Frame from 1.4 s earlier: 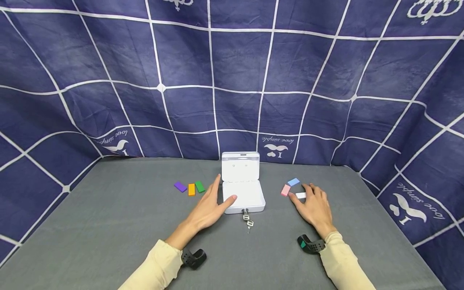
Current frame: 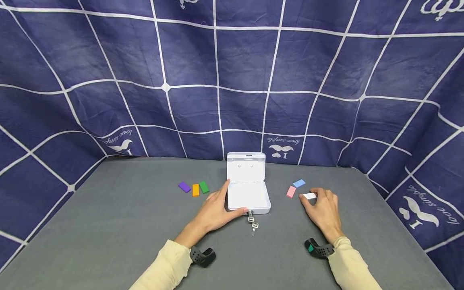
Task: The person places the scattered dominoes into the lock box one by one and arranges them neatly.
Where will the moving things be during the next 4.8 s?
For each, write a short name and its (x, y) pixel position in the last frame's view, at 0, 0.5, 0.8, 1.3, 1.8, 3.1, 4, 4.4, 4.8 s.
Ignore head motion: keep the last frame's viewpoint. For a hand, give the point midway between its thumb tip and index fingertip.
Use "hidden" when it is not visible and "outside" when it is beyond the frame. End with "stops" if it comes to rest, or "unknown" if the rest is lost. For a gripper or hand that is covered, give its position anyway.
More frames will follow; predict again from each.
white domino: (309, 196) (310, 196) (310, 195) (308, 194) (307, 190) (302, 185) (290, 178) (282, 177) (272, 175)
right hand: (307, 196) (310, 197) (310, 197) (308, 196) (308, 192) (302, 186) (289, 179) (281, 178) (270, 176)

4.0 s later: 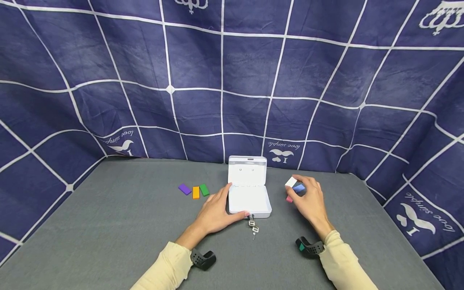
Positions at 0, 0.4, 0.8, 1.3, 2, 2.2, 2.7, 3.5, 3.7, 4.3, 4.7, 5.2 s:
white domino: (291, 182) (283, 181) (273, 179) (261, 178) (247, 180) (242, 181) (237, 183) (237, 192) (235, 194) (233, 198) stops
right hand: (290, 183) (282, 182) (272, 180) (258, 180) (245, 182) (241, 184) (235, 186) (234, 195) (234, 197) (230, 201) (229, 204) (229, 205)

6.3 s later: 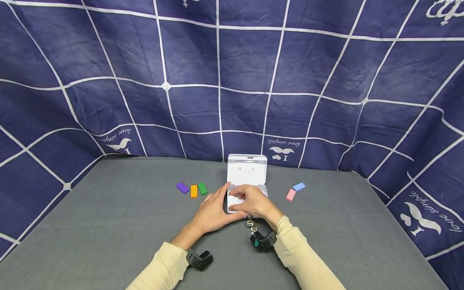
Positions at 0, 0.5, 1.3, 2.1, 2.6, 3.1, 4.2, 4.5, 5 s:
right hand: (226, 204) (227, 204) (227, 203) (235, 193) (244, 186) (254, 182) (271, 179) (277, 179) (283, 182)

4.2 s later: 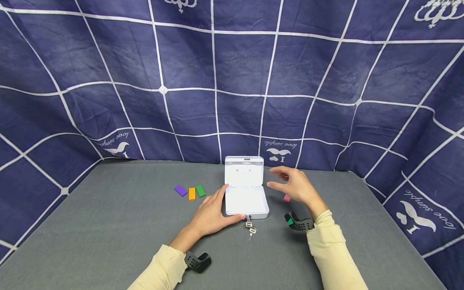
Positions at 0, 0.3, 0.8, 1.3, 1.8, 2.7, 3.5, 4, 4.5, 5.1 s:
pink domino: (287, 198) (287, 198) (287, 198) (287, 198) (289, 194) (289, 191) (287, 190) (288, 190) (289, 189) (290, 187)
right hand: (268, 180) (274, 180) (280, 182) (284, 189) (285, 195) (287, 194) (287, 192) (287, 193) (287, 191) (288, 188)

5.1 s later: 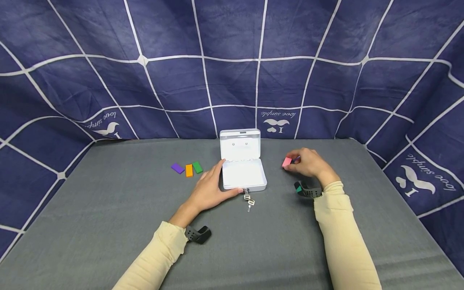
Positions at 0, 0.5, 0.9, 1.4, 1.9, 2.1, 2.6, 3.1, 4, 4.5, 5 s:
pink domino: (286, 163) (285, 161) (285, 159) (282, 157) (280, 155) (278, 155) (273, 155) (269, 155) (261, 157) (253, 160) (245, 165)
right hand: (286, 163) (285, 160) (282, 158) (280, 157) (278, 155) (276, 155) (271, 155) (267, 155) (259, 158) (250, 162) (242, 166)

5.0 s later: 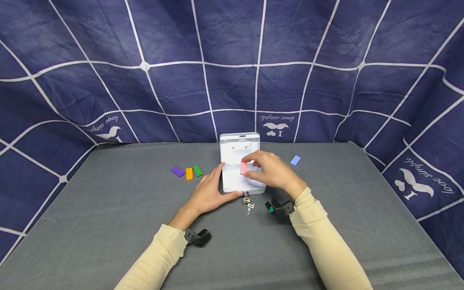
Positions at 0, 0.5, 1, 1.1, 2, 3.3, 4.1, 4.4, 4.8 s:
pink domino: (244, 168) (237, 172) (234, 176) (233, 177) stops
right hand: (242, 169) (235, 173) (231, 177) (231, 178) (231, 181) stops

